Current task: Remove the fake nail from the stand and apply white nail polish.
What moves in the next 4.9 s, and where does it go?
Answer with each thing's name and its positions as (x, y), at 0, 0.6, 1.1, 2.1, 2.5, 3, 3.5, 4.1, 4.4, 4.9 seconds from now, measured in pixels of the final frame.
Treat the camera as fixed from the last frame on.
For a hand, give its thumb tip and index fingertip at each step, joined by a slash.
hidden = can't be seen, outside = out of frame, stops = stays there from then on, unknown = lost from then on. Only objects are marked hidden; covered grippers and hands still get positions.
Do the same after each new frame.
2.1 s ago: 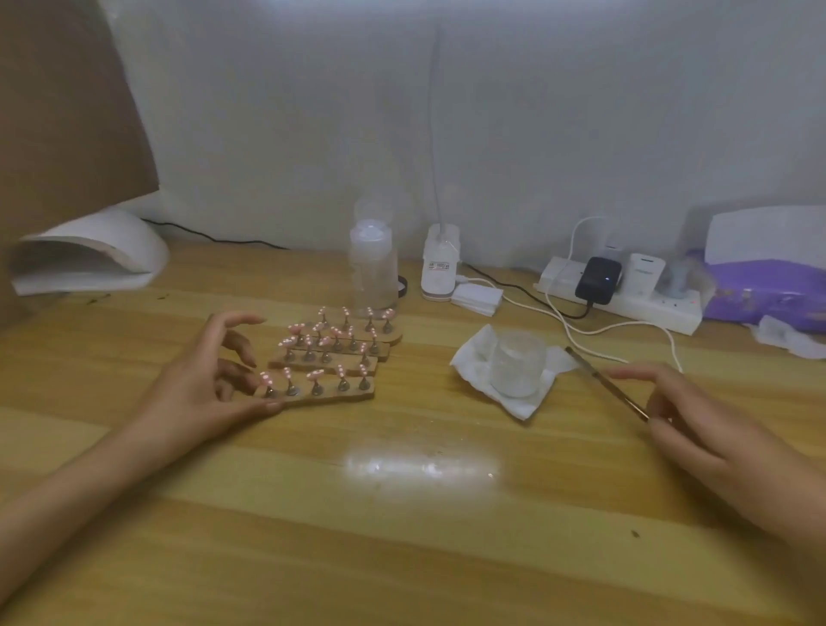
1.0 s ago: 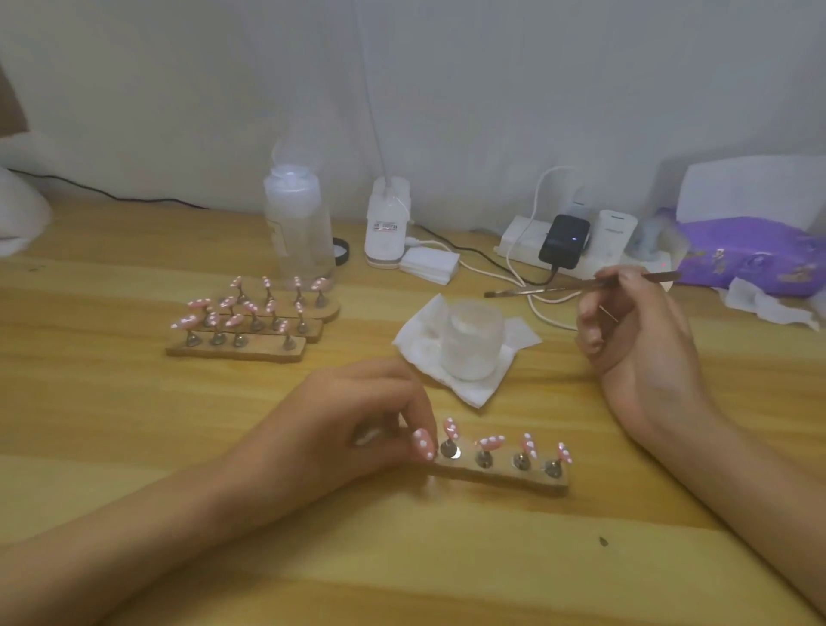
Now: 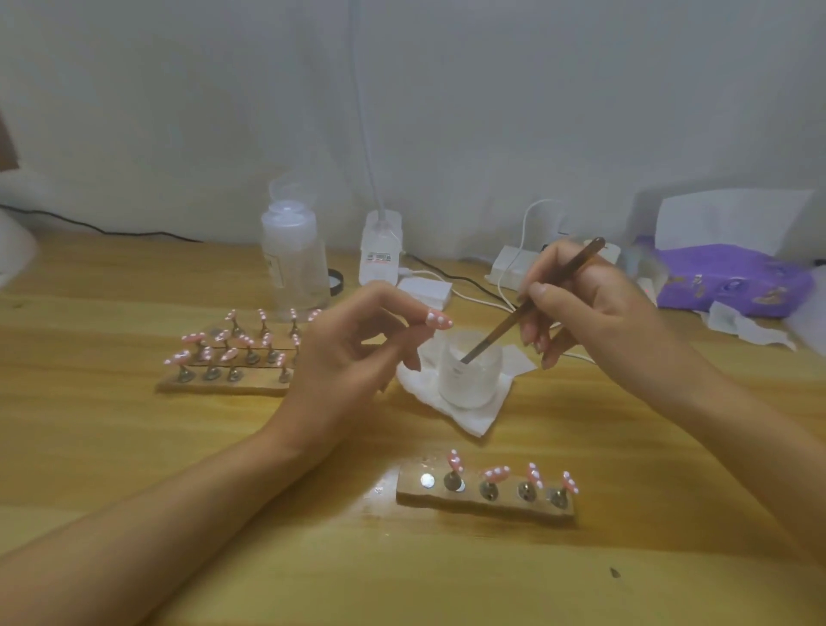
brown-handled nail brush: (532, 302) (530, 309) (532, 314) (550, 324) (548, 327) (575, 315) (536, 321) (561, 325) (552, 333) (543, 332)
large pink polka-dot fake nail: (438, 320) (449, 321) (437, 312) (450, 347) stops
left hand: (437, 328)/(436, 325) (448, 328)/(442, 321) (438, 323)/(433, 314) (446, 352)/(437, 353) (441, 353)/(436, 356) (443, 355)/(434, 360) stops
right hand: (528, 287)/(524, 303) (523, 301)/(520, 314) (523, 304)/(524, 317) (581, 308)/(578, 324) (568, 309)/(571, 327) (591, 290)/(597, 310) (531, 308)/(535, 325) (585, 308)/(591, 327) (571, 312)/(573, 331) (569, 311)/(569, 330)

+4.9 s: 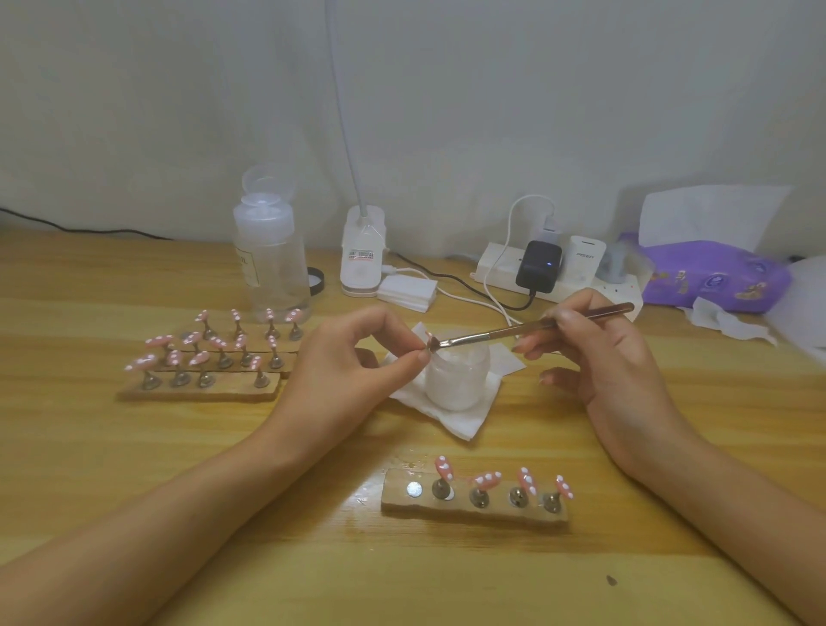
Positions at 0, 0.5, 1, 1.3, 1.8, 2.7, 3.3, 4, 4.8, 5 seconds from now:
right hand: (557, 305)/(558, 324) (565, 301)/(569, 320) (564, 308)/(571, 326) (564, 308)/(572, 324) (558, 307)/(565, 324) (563, 305)/(570, 322) (568, 302)/(575, 321) (563, 308)/(564, 324) (564, 305)/(568, 324) (567, 304)/(575, 321)

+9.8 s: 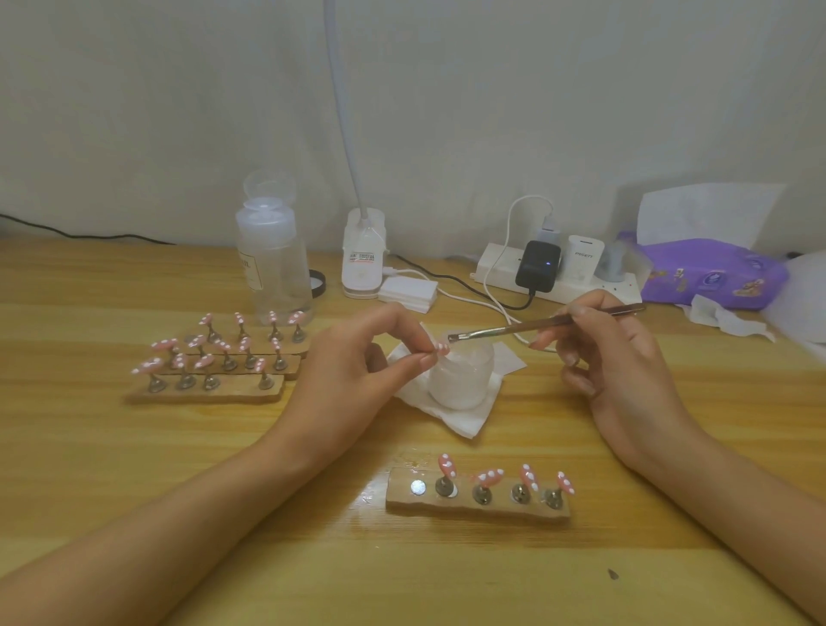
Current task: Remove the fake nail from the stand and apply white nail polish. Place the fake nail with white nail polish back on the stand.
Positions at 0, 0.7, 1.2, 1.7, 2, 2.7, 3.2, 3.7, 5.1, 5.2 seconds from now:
brown-handled nail brush: (546, 323) (539, 325) (554, 320) (552, 328) (548, 329) (549, 329) (604, 319) (617, 323) (598, 312) (598, 314)
large pink polka-dot fake nail: (441, 348) (438, 345) (439, 346) (440, 345) (439, 345) (439, 346) (438, 349) (436, 342) (416, 473) (415, 472)
left hand: (442, 357)/(429, 361) (433, 355)/(426, 360) (436, 358)/(428, 363) (435, 358)/(428, 363) (434, 358)/(427, 363) (434, 359)/(425, 364) (435, 361)/(428, 363) (435, 350)/(428, 353) (427, 502)/(434, 479) (424, 495)/(438, 468)
right hand: (568, 304)/(571, 320) (562, 305)/(564, 322) (574, 301)/(577, 320) (572, 305)/(570, 322) (568, 306)/(569, 322) (569, 307)/(569, 326) (624, 296)/(627, 312) (631, 311)/(631, 313) (622, 292)/(608, 289) (621, 292)/(607, 291)

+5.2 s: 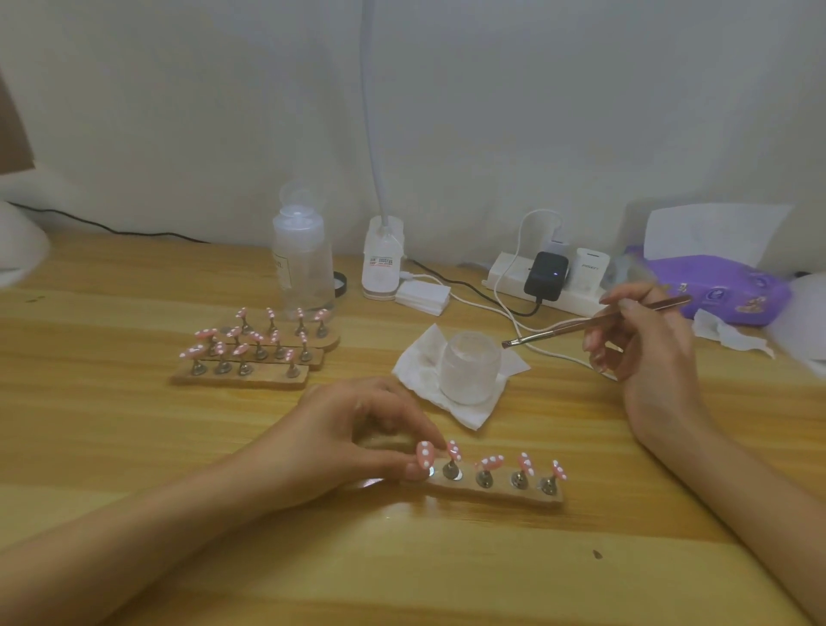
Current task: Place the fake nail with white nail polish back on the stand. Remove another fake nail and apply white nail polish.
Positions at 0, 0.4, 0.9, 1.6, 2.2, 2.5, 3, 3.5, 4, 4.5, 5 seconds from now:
brown-handled nail brush: (598, 321) (608, 320) (604, 318) (550, 313) (555, 308) (563, 325) (549, 323) (544, 329) (543, 329) (546, 329) (535, 309)
slim pink polka-dot fake nail: (453, 450) (453, 450) (452, 453) (473, 280) (443, 321) (449, 334) (460, 346) stops
left hand: (432, 474)/(445, 451) (432, 493)/(418, 470) (463, 474)/(453, 458) (478, 297)/(473, 295) (438, 329)/(446, 316) (447, 343)/(448, 332) (448, 358)/(442, 354) (443, 357)/(436, 358) stops
right hand: (620, 302)/(606, 301) (636, 291)/(623, 311) (630, 293)/(619, 303) (553, 286)/(554, 301) (572, 280)/(566, 301) (588, 302)/(584, 320) (577, 302)/(580, 320) (563, 306)/(572, 331) (566, 305)/(572, 329) (565, 306)/(573, 328) (527, 287)/(535, 309)

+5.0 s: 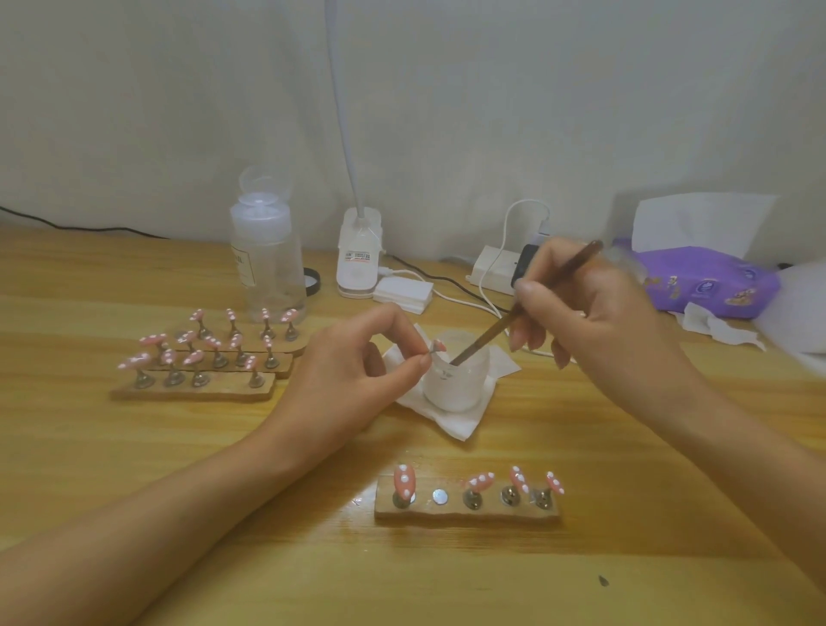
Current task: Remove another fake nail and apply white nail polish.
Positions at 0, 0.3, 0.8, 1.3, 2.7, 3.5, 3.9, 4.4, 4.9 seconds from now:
brown-handled nail brush: (527, 305) (525, 310) (550, 328) (535, 327) (540, 329) (542, 323) stops
right hand: (517, 281)/(526, 305) (515, 288)/(526, 313) (574, 301)/(577, 322) (557, 298)/(562, 323) (561, 302)/(569, 323) (560, 300)/(569, 321) stops

